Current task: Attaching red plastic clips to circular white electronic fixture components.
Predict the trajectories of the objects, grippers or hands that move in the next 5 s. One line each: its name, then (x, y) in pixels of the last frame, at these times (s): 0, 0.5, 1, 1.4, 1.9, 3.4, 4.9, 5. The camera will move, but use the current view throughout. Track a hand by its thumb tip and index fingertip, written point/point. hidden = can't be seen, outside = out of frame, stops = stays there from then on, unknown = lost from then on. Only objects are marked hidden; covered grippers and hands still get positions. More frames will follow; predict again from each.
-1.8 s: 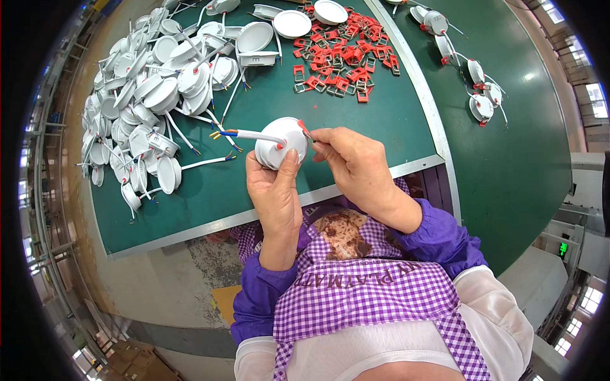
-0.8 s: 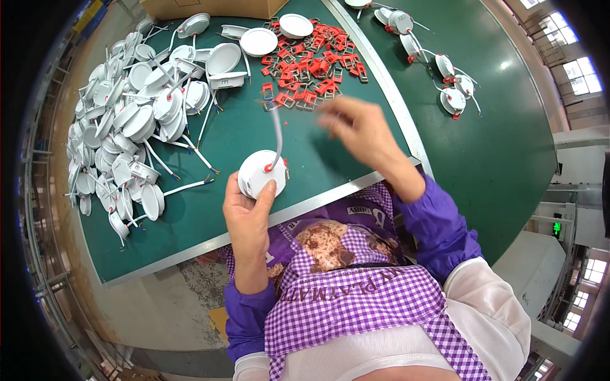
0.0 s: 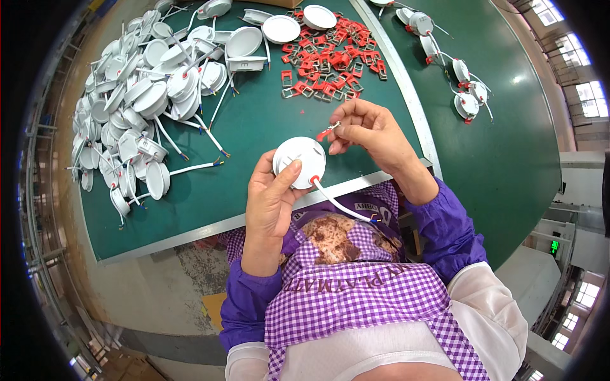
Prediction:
round white light fixture with cable: (299, 162) (289, 161) (283, 160) (293, 167) (347, 154) (456, 116) (473, 103) (473, 103)
round white light fixture with cable: (247, 64) (247, 64) (247, 64) (247, 64) (247, 64) (255, 61) (303, 146) (301, 148)
red plastic spring clip: (281, 174) (268, 185) (264, 183) (269, 188) (323, 166) hidden hidden hidden
red plastic spring clip: (327, 131) (305, 143) (299, 143) (312, 147) (371, 137) (471, 112) hidden hidden
left hand: (293, 163)/(287, 149) (295, 168)/(280, 150) (294, 168)/(279, 150) (300, 180)/(288, 159) (350, 160)/(343, 142) (249, 74)/(255, 48) (304, 147)/(300, 140) (301, 148)/(296, 139)
right hand: (338, 124)/(333, 119) (323, 153)/(319, 139) (320, 157)/(313, 146) (323, 159)/(319, 134) (370, 154)/(367, 129) (465, 116)/(467, 100) (328, 131)/(327, 122) (326, 132)/(327, 125)

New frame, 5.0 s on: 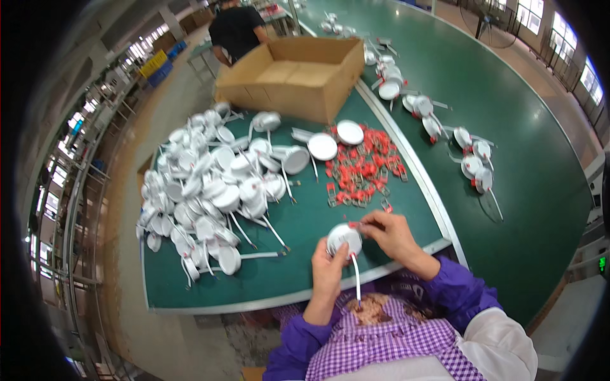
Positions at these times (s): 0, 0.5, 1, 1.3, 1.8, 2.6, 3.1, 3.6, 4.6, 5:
round white light fixture with cable: (344, 241) (335, 234) (330, 234) (329, 232) (342, 246) (335, 247) (338, 245) (341, 246) (345, 246) (353, 252)
red plastic spring clip: (355, 226) (341, 224) (342, 224) (339, 222) (358, 233) (347, 264) hidden hidden hidden hidden
red plastic spring clip: (386, 206) (386, 206) (386, 206) (386, 206) (386, 206) (384, 198) (383, 207) (351, 229) (359, 231) (371, 238)
left hand: (344, 241)/(340, 234) (342, 235)/(334, 228) (336, 237)/(327, 228) (337, 238)/(327, 227) (349, 250)/(342, 238) (328, 248)/(322, 234) (343, 249)/(333, 238) (350, 248)/(342, 239) (357, 251)/(350, 241) (369, 258)/(363, 246)
right hand: (362, 228)/(362, 222) (356, 232)/(354, 223) (355, 234)/(354, 227) (353, 233)/(353, 227) (362, 241)/(360, 223) (384, 201)/(385, 195) (387, 211)/(387, 205) (365, 231)/(363, 226) (368, 244)/(367, 237) (378, 252)/(374, 226)

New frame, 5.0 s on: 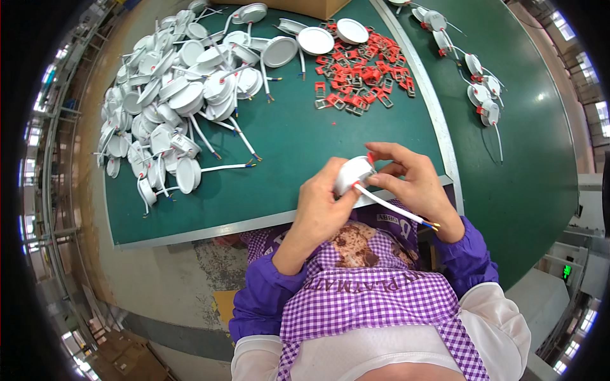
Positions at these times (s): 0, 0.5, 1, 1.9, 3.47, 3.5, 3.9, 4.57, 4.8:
round white light fixture with cable: (354, 176) (425, 154) (484, 134) stops
round white light fixture with cable: (219, 87) (219, 87) (219, 87) (335, 157) (321, 165) (322, 166) (315, 161) stops
red plastic spring clip: hidden (409, 173) (482, 149) stops
red plastic spring clip: (370, 159) (438, 135) hidden hidden hidden hidden hidden hidden hidden
red plastic spring clip: hidden hidden hidden (336, 120) (341, 148) (342, 150) hidden hidden hidden
red plastic spring clip: hidden hidden hidden (367, 110) (367, 110) (367, 110) (369, 113) (343, 131) (332, 146)
left hand: (361, 183)/(355, 168) (354, 153)/(349, 122) (233, 92)/(238, 75) (313, 138)/(324, 136) (328, 172)/(315, 153) (328, 173)/(316, 155) (320, 170)/(307, 146) (328, 167)/(317, 151) (329, 167)/(316, 150)
right hand: (374, 178)/(372, 144) (441, 146)/(435, 130) (402, 113)/(405, 101) (344, 123)/(344, 123) (347, 161)/(346, 142) (347, 162)/(346, 143) (374, 117)/(378, 106) (353, 135)/(353, 132) (342, 155)/(345, 146)

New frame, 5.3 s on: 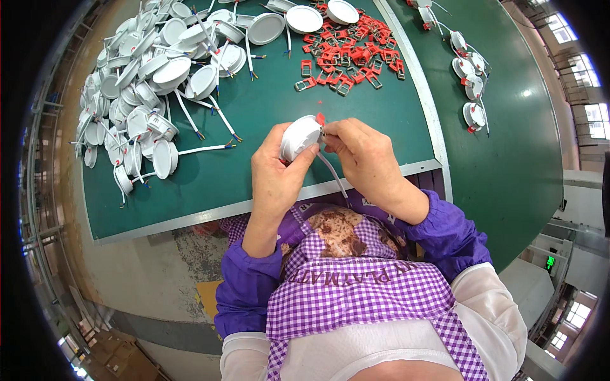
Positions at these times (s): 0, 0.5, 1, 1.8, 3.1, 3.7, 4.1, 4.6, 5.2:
round white light fixture with cable: (301, 139) (313, 147) (336, 150) (492, 116) stops
round white light fixture with cable: (202, 82) (202, 82) (202, 82) (197, 80) (282, 124) (296, 129) (291, 128) (297, 124) (299, 140)
red plastic spring clip: (320, 122) (329, 125) (353, 130) hidden hidden hidden hidden hidden hidden
red plastic spring clip: (305, 84) (305, 84) (305, 84) (305, 84) (304, 110) (316, 110) (311, 111) (315, 105) (324, 125)
left hand: (314, 145)/(304, 127) (324, 151)/(318, 135) (348, 158)/(339, 141) (211, 87)/(207, 68) (285, 134)/(268, 118) (304, 138)/(289, 118) (298, 135)/(283, 119) (303, 134)/(290, 115) (306, 144)/(290, 127)
right hand: (331, 141)/(329, 129) (339, 139)/(338, 130) (360, 146)/(356, 118) (426, 96)/(427, 82) (316, 121)/(314, 111) (321, 121)/(321, 112) (329, 117)/(325, 113) (328, 119)/(325, 115) (324, 137)/(323, 111)

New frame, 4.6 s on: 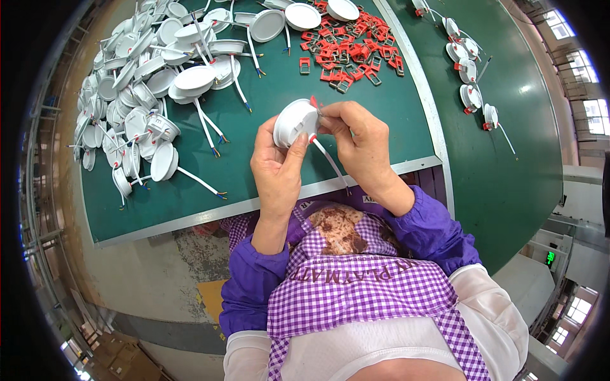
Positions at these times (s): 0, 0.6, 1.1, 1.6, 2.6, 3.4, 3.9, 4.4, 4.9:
round white light fixture with cable: (296, 124) (301, 139) (286, 132) (309, 139) (292, 136) (305, 139) (326, 148) (408, 124) (476, 115)
red plastic spring clip: (315, 104) (323, 125) (309, 128) (329, 161) hidden hidden hidden (384, 136) (470, 127)
red plastic spring clip: hidden (345, 83) (341, 85) (318, 105) (305, 113) (320, 120) (355, 128) (437, 112) hidden
left hand: (303, 134)/(290, 115) (306, 143)/(289, 127) (290, 145)/(278, 118) (279, 133)/(299, 124) (307, 139)/(294, 128) (312, 144)/(303, 134) (332, 160)/(326, 142) (306, 128)/(299, 90) (196, 97)/(197, 71)
right hand: (328, 118)/(325, 114) (324, 136)/(322, 110) (342, 98)/(346, 90) (326, 117)/(331, 109) (327, 134)/(318, 121) (333, 138)/(328, 130) (345, 156)/(341, 118) (422, 123)/(418, 103) (401, 89)/(401, 77)

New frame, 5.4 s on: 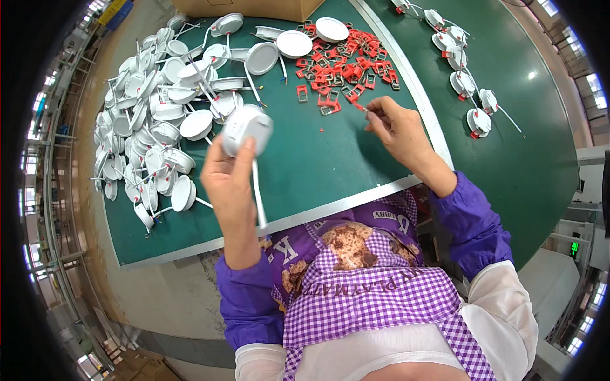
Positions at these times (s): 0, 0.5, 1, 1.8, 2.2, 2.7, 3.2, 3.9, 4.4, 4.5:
round white light fixture with cable: (246, 131) (285, 154) (287, 154) (282, 168) (292, 168) (291, 177) (293, 174) (334, 187) (470, 129) (465, 134)
red plastic spring clip: (362, 109) (312, 141) (310, 142) (308, 168) (318, 172) hidden hidden hidden (461, 144) (458, 149)
red plastic spring clip: hidden hidden hidden hidden (338, 98) (298, 156) (305, 155) (348, 166) hidden hidden
left hand: (245, 141)/(239, 127) (285, 162)/(278, 151) (293, 167)/(279, 153) (275, 172)/(277, 158) (296, 195)/(284, 159) (296, 173)/(288, 162) (307, 174)/(294, 161) (343, 195)/(336, 179) (229, 92)/(233, 70) (222, 86)/(226, 69)
right hand: (369, 117)/(370, 110) (323, 152)/(321, 142) (318, 154)/(317, 150) (341, 120)/(334, 110) (347, 103)/(346, 96) (315, 161)/(311, 153) (325, 172)/(319, 165) (353, 180)/(346, 151) (477, 114)/(477, 104) (458, 101)/(461, 90)

